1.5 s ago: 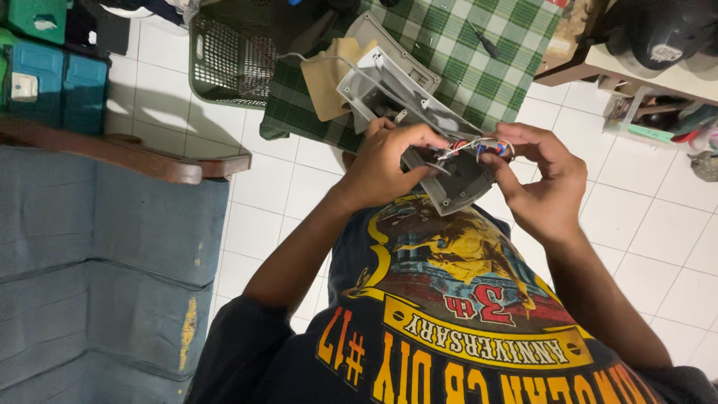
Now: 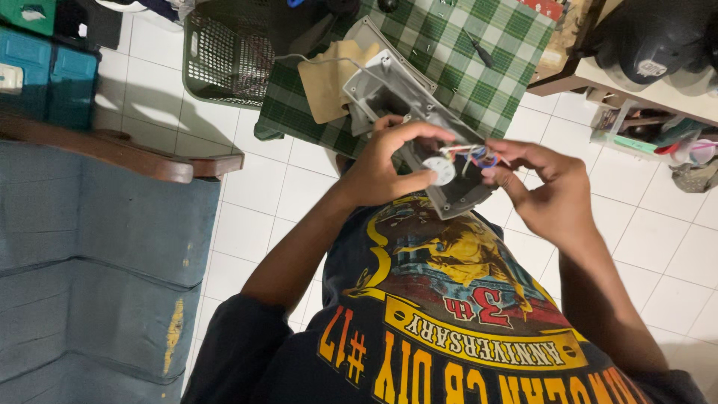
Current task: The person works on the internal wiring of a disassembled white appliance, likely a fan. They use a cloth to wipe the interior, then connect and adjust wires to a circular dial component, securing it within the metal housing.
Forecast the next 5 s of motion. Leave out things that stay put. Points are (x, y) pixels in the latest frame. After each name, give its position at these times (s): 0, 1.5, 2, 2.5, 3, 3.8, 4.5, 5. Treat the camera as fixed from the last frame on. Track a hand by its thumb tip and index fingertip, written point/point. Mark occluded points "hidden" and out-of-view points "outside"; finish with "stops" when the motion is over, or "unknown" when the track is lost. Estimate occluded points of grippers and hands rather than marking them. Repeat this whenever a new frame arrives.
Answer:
round numbered dial switch with wires: (440, 169) (420, 182) (417, 183) (414, 185) (409, 184) (403, 184) (404, 189) (404, 190)
left hand: (433, 182)/(447, 145) (421, 189)/(431, 175) (415, 204)/(430, 173) (409, 206)/(430, 175) (400, 199)/(409, 173) (393, 198)/(400, 168) (391, 200)/(391, 180) (394, 204)/(397, 179)
right hand: (492, 170)/(493, 145) (464, 187)/(490, 208) (467, 190)/(480, 197) (466, 182)/(476, 193) (457, 183)/(477, 195) (452, 185)/(475, 205) (446, 195)/(461, 194) (453, 195)/(469, 193)

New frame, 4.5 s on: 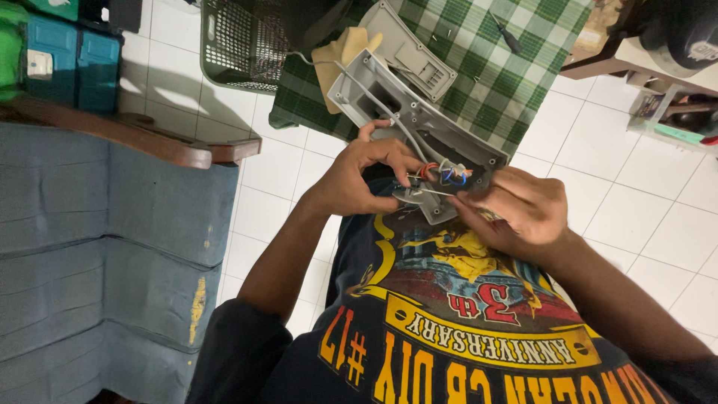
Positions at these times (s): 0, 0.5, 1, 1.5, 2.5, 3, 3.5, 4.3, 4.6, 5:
round numbered dial switch with wires: (409, 193) (410, 195) (411, 193) (410, 194) (426, 181) (425, 169) (435, 178) (433, 177) (429, 171) (436, 182)
left hand: (398, 204)/(397, 184) (400, 208)/(403, 183) (411, 210)/(415, 178) (400, 203)/(385, 171) (444, 198)/(438, 159) (434, 181)/(435, 149) (428, 174)/(436, 152) (428, 175)/(436, 154) (427, 168)/(433, 153) (432, 181)/(438, 160)
right hand: (452, 200)/(467, 199) (460, 199)/(476, 198) (459, 190)/(482, 187) (468, 201)/(484, 207) (481, 184)/(494, 178) (443, 194)/(451, 158) (451, 192)/(468, 183) (442, 194)/(474, 188) (443, 194)/(476, 193) (447, 195)/(481, 178)

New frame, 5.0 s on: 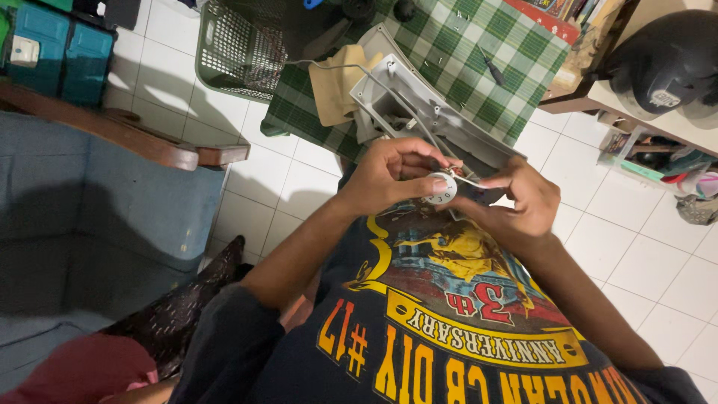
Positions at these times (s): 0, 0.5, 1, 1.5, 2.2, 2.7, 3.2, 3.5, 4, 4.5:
round numbered dial switch with wires: (441, 187) (439, 190) (431, 197) (430, 199) (431, 215) (432, 210) (424, 204) (428, 195) (413, 182) (410, 179)
left hand: (439, 186)/(444, 166) (438, 191)/(443, 170) (428, 170)/(436, 176) (426, 173)/(437, 175) (428, 196)/(438, 195) (432, 220)/(438, 190) (422, 214)/(436, 174) (429, 214)/(426, 175) (409, 203)/(408, 161) (403, 198)/(404, 157)
right hand: (449, 201)/(484, 187) (446, 204)/(487, 194) (444, 208)/(496, 221) (445, 204)/(489, 205) (445, 213)/(483, 226) (444, 219)/(477, 209) (437, 214)/(471, 211) (444, 204)/(469, 206) (435, 196)/(463, 189) (430, 191)/(447, 160)

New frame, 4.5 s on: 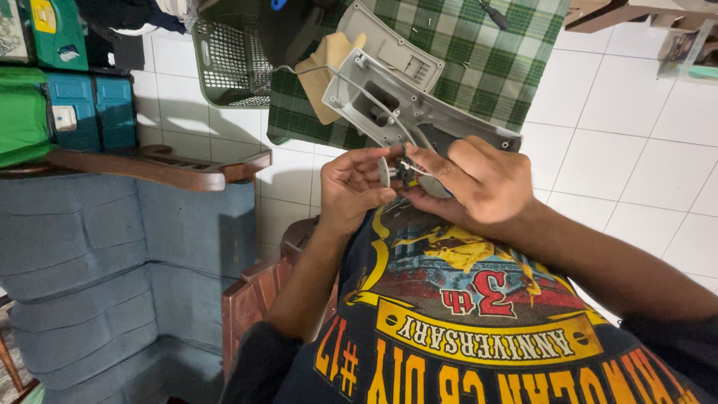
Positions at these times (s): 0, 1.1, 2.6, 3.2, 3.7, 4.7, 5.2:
round numbered dial switch with wires: (390, 173) (394, 185) (401, 187) (399, 183) (404, 181) stops
left hand: (391, 192)/(386, 150) (388, 155)/(388, 156) (394, 157)/(392, 160) (393, 151)/(393, 157) (401, 144)/(398, 151) (397, 149)/(396, 155) (392, 145)/(391, 155)
right hand: (412, 183)/(416, 150) (423, 184)/(437, 183) (420, 198)/(422, 171) (422, 195)/(420, 161) (420, 195)/(422, 160) (418, 191)/(423, 163) (419, 189)/(419, 153)

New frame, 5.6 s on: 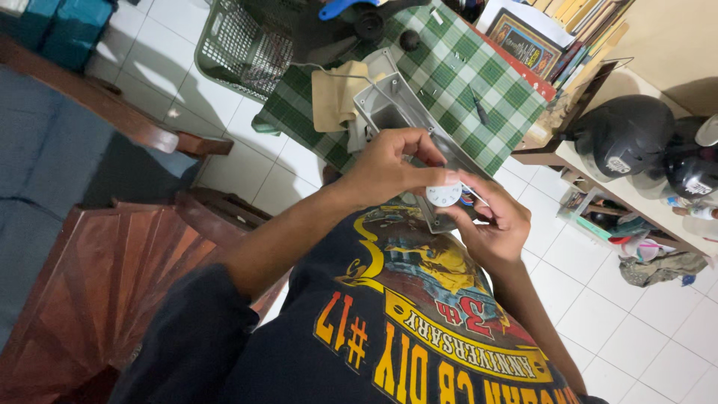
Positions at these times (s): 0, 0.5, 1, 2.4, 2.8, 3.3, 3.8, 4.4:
round numbered dial switch with wires: (443, 191) (444, 173) (448, 187) (447, 188) (446, 187) (444, 186) (442, 187) (433, 163)
left hand: (445, 175)/(438, 168) (441, 162)/(445, 151) (445, 158)/(446, 157) (448, 159)/(447, 165) (447, 158)/(445, 166) (446, 157)/(444, 166) (445, 156)/(442, 165) (437, 136)/(445, 142)
right hand: (440, 207)/(463, 174) (453, 193)/(482, 162) (445, 204)/(468, 171) (437, 203)/(464, 183) (437, 203)/(465, 175) (434, 204)/(465, 172) (434, 201)/(463, 175) (438, 185)/(465, 154)

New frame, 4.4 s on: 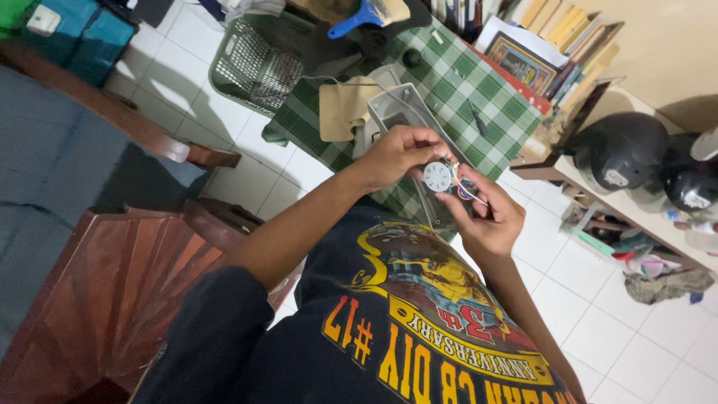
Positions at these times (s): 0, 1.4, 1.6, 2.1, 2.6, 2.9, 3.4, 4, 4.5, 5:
grey-white plastic fan housing: (423, 153) (423, 153) (423, 153) (418, 158) (417, 153) (416, 153) (409, 151) (407, 154) (411, 158) (408, 163)
round numbered dial switch with wires: (438, 176) (444, 177) (435, 180) (423, 188) (415, 183) (425, 177) (420, 170) (418, 172) (418, 182) (418, 186)
left hand: (441, 151)/(449, 157) (432, 168)/(450, 147) (434, 183)/(442, 164) (414, 197)/(419, 172) (402, 189)/(397, 158) (414, 186)/(412, 159) (414, 175)/(446, 161) (405, 178)/(431, 162) (401, 190)/(426, 174) (406, 186)/(424, 182)
right hand: (443, 197)/(467, 168) (439, 197)/(459, 176) (438, 199)/(460, 178) (469, 199)/(484, 192) (438, 202)/(453, 198) (443, 197)/(455, 193) (422, 194)/(450, 199) (418, 195)/(453, 201) (415, 201)/(456, 196) (418, 221)/(445, 201)

